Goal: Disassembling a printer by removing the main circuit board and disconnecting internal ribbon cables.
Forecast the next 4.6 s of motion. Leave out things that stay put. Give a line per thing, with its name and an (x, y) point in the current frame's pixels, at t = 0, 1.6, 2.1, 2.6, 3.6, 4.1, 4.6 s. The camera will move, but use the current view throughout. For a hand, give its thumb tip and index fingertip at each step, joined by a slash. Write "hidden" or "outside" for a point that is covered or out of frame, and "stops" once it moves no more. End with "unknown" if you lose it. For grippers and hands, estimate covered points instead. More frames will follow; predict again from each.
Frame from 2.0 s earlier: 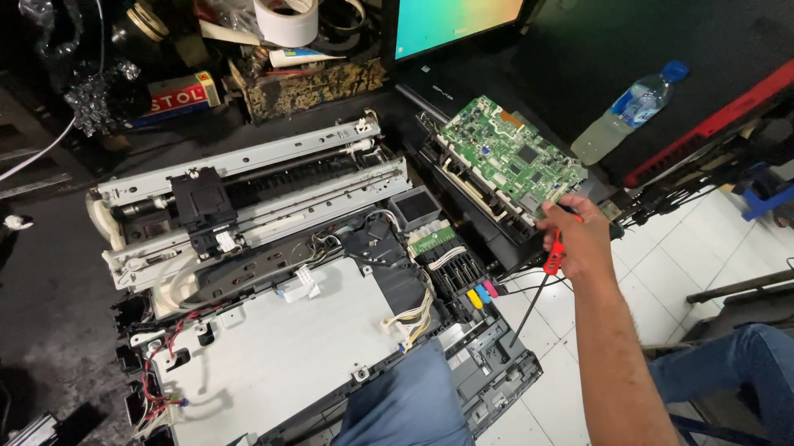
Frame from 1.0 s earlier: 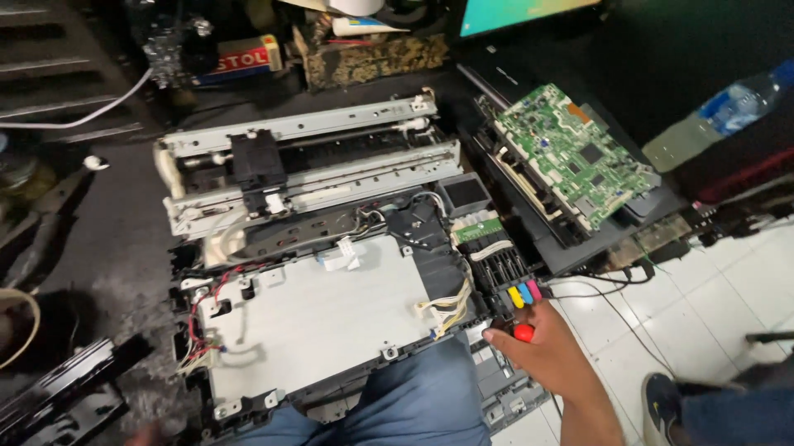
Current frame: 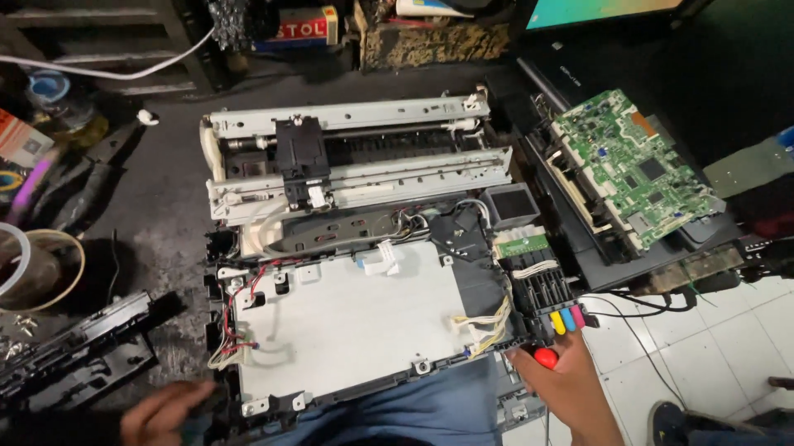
red-handled screwdriver: (546, 359) (555, 350) (536, 362) (663, 343) (556, 226) (506, 170) hidden
open printer chassis: (366, 254) (395, 242) (372, 245) (375, 266) (367, 259) (361, 254) (376, 247)
left hand: (194, 416)/(210, 380) (235, 417)/(209, 396) (230, 406)/(214, 391) (211, 430)/(215, 409) unknown
right hand: (510, 347)/(531, 335) (517, 349)/(529, 340) (503, 354)/(518, 333) (629, 317)/(627, 278) (516, 159)/(505, 127) (613, 260)/(611, 236) (516, 122)/(509, 109)

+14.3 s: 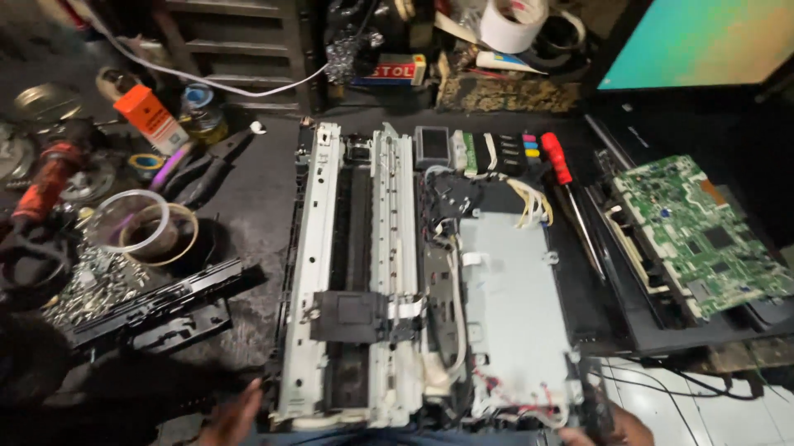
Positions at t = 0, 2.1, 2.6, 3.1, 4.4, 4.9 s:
open printer chassis: (428, 279) (424, 236) stops
black print head carriage: (354, 316) (354, 316) (354, 316) (354, 316) (363, 267) (369, 283)
left hand: (262, 402)/(259, 379) outside unknown

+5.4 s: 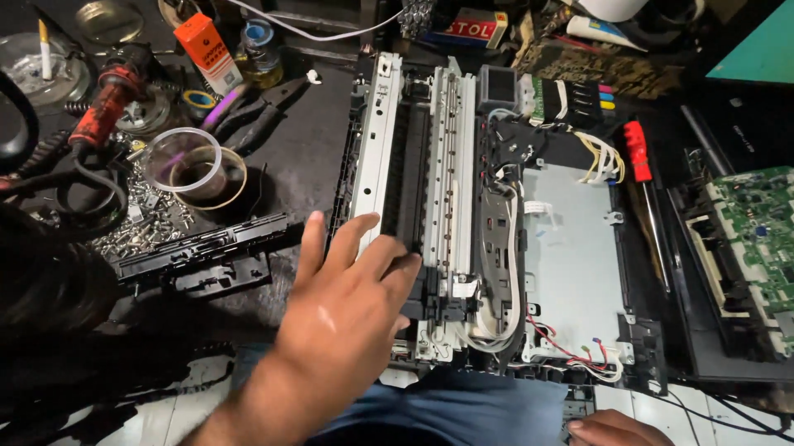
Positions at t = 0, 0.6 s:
black print head carriage: (419, 292) (399, 290)
left hand: (396, 320)/(406, 270) outside/(443, 381)
right hand: outside/(567, 416) outside/(662, 388)

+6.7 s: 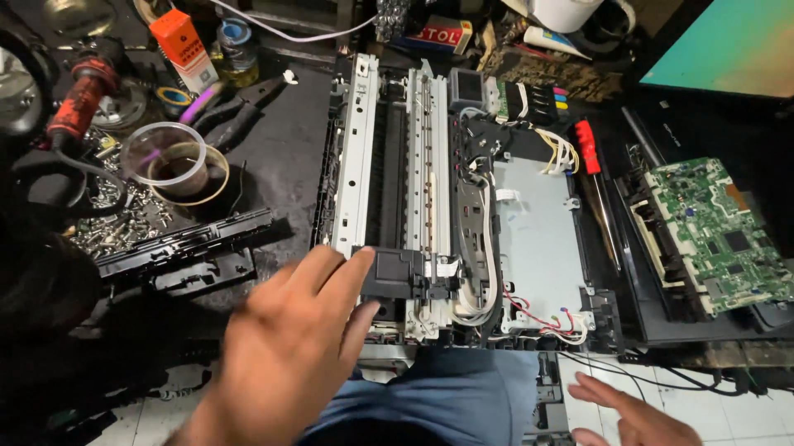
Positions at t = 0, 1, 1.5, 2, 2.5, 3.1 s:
black print head carriage: (396, 273) (420, 273) (417, 260) (416, 259) (416, 260) (410, 256)
thin metal pick: hidden (454, 301) (435, 280) hidden hidden hidden
left hand: (372, 305)/(369, 256) (379, 274)/(386, 283) (367, 274)/(383, 259) (368, 263)/(378, 265) (364, 262)/(378, 264) (357, 251)/(369, 269)
right hand: (583, 441)/(575, 373) (476, 297)/(460, 282) (450, 277)/(441, 269) (450, 284)/(439, 276) (442, 281)/(440, 273) (446, 278)/(437, 268)

